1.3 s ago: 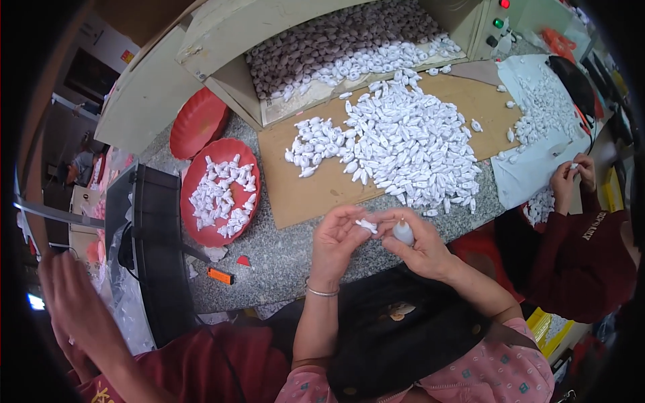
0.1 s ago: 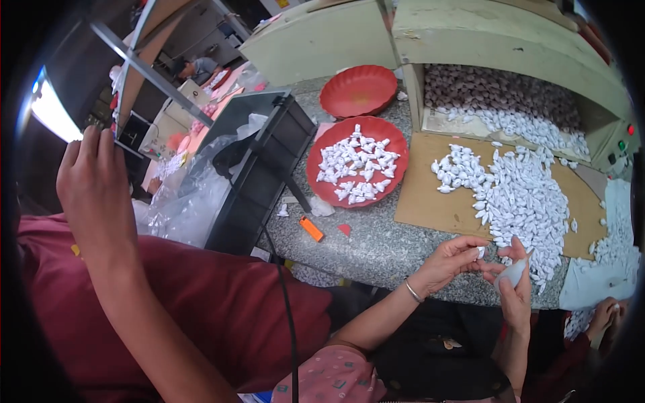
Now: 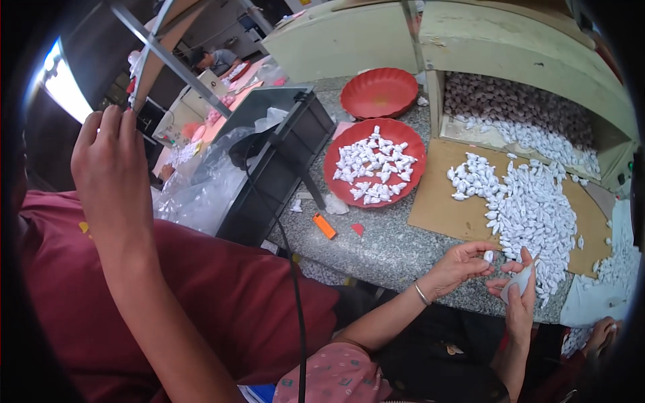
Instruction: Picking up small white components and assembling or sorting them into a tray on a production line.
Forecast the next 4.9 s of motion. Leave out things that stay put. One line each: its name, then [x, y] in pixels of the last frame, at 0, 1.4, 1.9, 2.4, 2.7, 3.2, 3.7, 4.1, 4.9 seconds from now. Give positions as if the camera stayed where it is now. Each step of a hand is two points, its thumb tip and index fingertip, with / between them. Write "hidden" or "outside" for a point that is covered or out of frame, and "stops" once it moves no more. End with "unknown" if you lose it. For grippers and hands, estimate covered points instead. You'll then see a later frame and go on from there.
small translucent glue bottle: [518, 283] [514, 289] [514, 290] [513, 291] [511, 291] [511, 291] [513, 292] [515, 286] [491, 263]
rounded white plastic part: [489, 257] [477, 262] [477, 263] [478, 265] [479, 265] [478, 263] [474, 260] [467, 242] [455, 233]
left hand: [485, 262]/[494, 248] [473, 271]/[478, 252] [473, 273]/[479, 253] [474, 276]/[481, 256] [476, 275]/[484, 256] [475, 272]/[482, 254] [470, 269]/[476, 251] [465, 252]/[466, 233] [456, 244]/[454, 222]
right hand: [513, 284]/[523, 251] [506, 296]/[522, 282] unknown

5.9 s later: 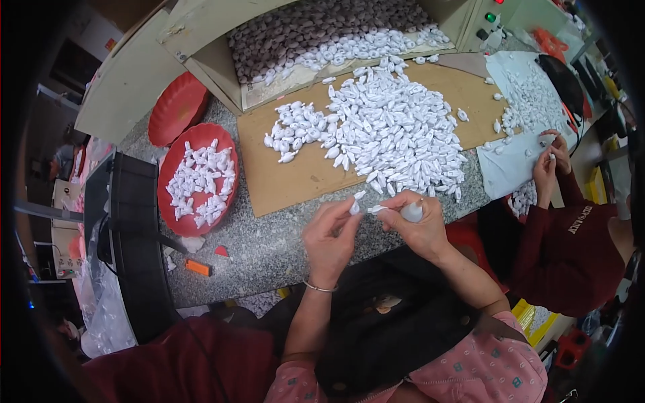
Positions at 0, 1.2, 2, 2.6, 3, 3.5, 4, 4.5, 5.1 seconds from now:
small translucent glue bottle: [412, 212] [409, 238] [391, 203] [386, 230] [371, 217] [371, 213] [372, 223] [396, 221] [399, 228]
rounded white plastic part: [355, 208] [368, 230] [279, 197] hidden hidden hidden hidden hidden hidden
slender white plastic part: [377, 210] [378, 232] [291, 193] hidden hidden hidden hidden hidden hidden
rounded white plastic part: hidden hidden hidden [291, 159] [323, 195] [344, 212] [346, 218] [344, 221] [344, 223]
left hand: [357, 215]/[350, 199] [366, 236]/[368, 224] [277, 205]/[274, 193] [293, 163]/[286, 154] [316, 200]/[318, 184] [335, 221]/[336, 205] [349, 228]/[350, 208] [350, 232]/[344, 209] [351, 232]/[344, 211]
right hand: [381, 214]/[382, 209] [379, 240]/[385, 233] [371, 216]/[376, 194] [376, 238]/[368, 216] [364, 225]/[352, 198] [363, 221]/[354, 198] [369, 228]/[354, 207] [391, 229]/[386, 204] [396, 238]/[399, 216]

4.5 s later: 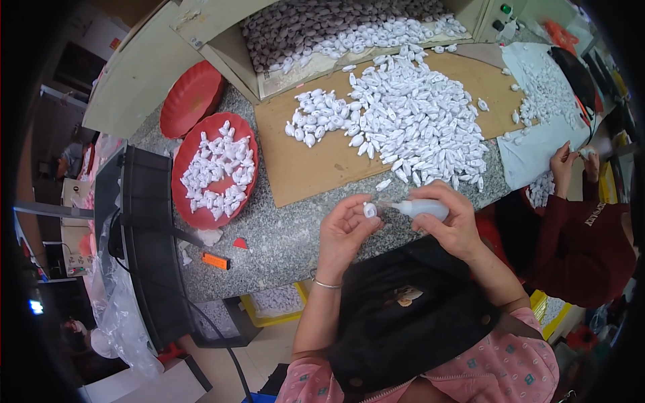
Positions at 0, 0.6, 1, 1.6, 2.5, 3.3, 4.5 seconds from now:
small translucent glue bottle: [423, 210] [428, 216] [427, 218] [424, 218] [424, 217] [439, 212] [408, 211]
rounded white plastic part: [370, 210] [370, 211] [369, 212] [371, 213] [369, 212] [357, 210] [359, 214]
slender white plastic part: [383, 184] [383, 184] [383, 184] [383, 184] [383, 184] [383, 184] [380, 213]
left hand: [375, 221]/[370, 197] [377, 221]/[370, 199] [375, 223]/[366, 202] [377, 225]/[368, 204] [374, 223]/[365, 204] [363, 221]/[354, 203] [363, 224]/[355, 206]
right hand: [419, 218]/[413, 192] [425, 226]/[429, 204] [420, 230]/[426, 207] [419, 229]/[423, 209] [418, 227]/[421, 210] [430, 224]/[439, 205] [385, 219]/[386, 209]

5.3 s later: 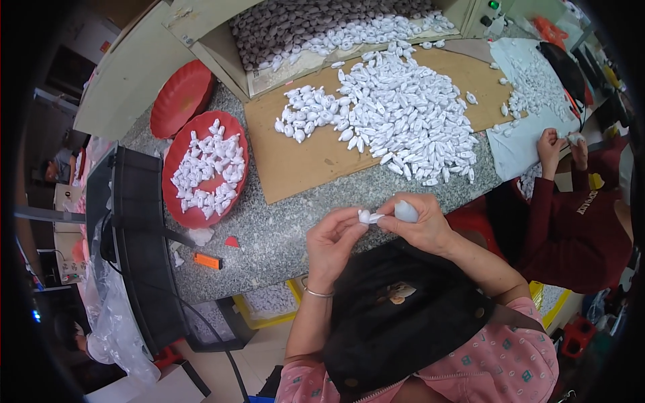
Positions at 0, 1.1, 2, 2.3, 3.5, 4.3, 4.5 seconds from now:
small translucent glue bottle: [405, 212] [418, 189] [381, 196] [417, 207] [406, 212] stops
left hand: [361, 226]/[359, 211] [219, 192]/[204, 177] [353, 212]/[351, 190] [352, 219]/[345, 194] [359, 220]/[350, 197] [356, 217]/[351, 197] [353, 216]/[346, 197]
right hand: [380, 224]/[383, 219] [410, 199]/[408, 188] [382, 197]/[369, 180] [405, 218]/[413, 195] [401, 224]/[404, 202] [401, 223]/[404, 203] [407, 220]/[410, 202]

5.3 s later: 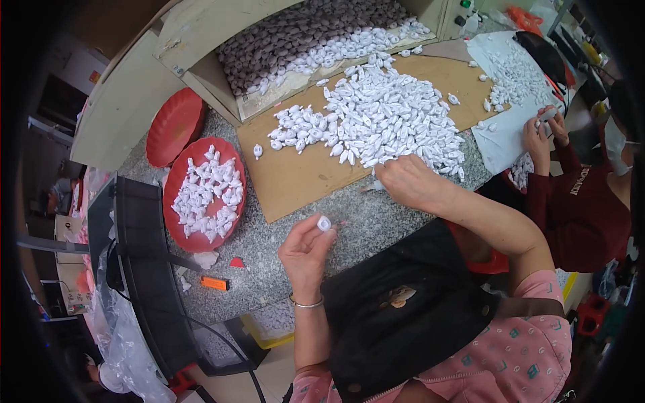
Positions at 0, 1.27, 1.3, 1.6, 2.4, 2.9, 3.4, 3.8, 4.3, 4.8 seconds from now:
small translucent glue bottle: [381, 184] [409, 220] [409, 221] [403, 223] [403, 237] [391, 236] [403, 198] [401, 211] [396, 211] [408, 213]
rounded white plastic part: [324, 224] [354, 219] [356, 218] [364, 219] [364, 239] [355, 240] hidden hidden hidden hidden
slender white plastic part: hidden [373, 216] [373, 215] [371, 216] [373, 239] [364, 239] hidden hidden hidden hidden
rounded white plastic part: [258, 151] [258, 151] [258, 151] [258, 151] [258, 151] [258, 151] [258, 151] [282, 157] [344, 217] [345, 215]
left hand: [330, 234]/[316, 214] [357, 226]/[350, 209] [358, 226]/[351, 209] [364, 225]/[360, 212] [362, 245]/[361, 235] [356, 246]/[355, 236] [264, 178]/[264, 164] [285, 165]/[279, 152] [353, 229]/[344, 209] [353, 226]/[342, 207]
right hand: [392, 181]/[390, 176] [380, 220]/[380, 212] [379, 220]/[379, 212] [375, 221]/[377, 215] [376, 242]/[380, 238] [366, 242]/[371, 240] [394, 209]/[392, 197] [394, 223]/[383, 200] [392, 222]/[386, 200] [403, 225]/[405, 203]

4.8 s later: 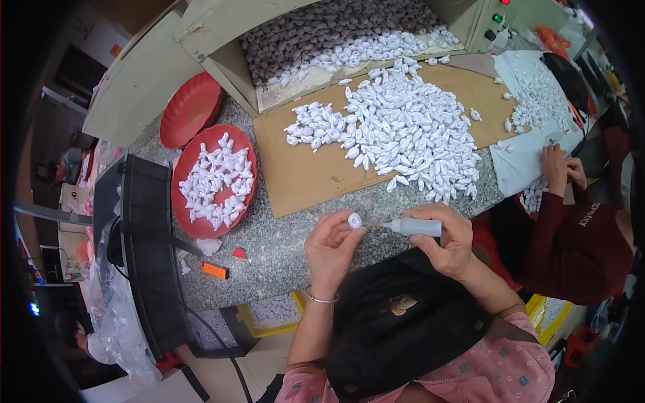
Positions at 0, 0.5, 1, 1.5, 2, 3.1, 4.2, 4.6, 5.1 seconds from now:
small translucent glue bottle: [416, 227] [411, 227] [408, 228] [409, 228] [432, 216] [417, 226] [411, 248] [399, 246] [379, 160]
rounded white plastic part: [354, 220] [358, 223] [359, 222] [349, 220] [339, 219] [366, 224] [372, 243] [360, 243] hidden
slender white plastic part: hidden hidden hidden hidden hidden [386, 226] [381, 245] [370, 245] hidden
right hand: [410, 238]/[415, 217] [405, 237]/[409, 218] [402, 239]/[405, 219] [403, 239]/[405, 219] [419, 225]/[432, 210] [394, 231]/[395, 225] [385, 250]/[389, 244] [373, 251]/[377, 245] [362, 163]/[363, 152]

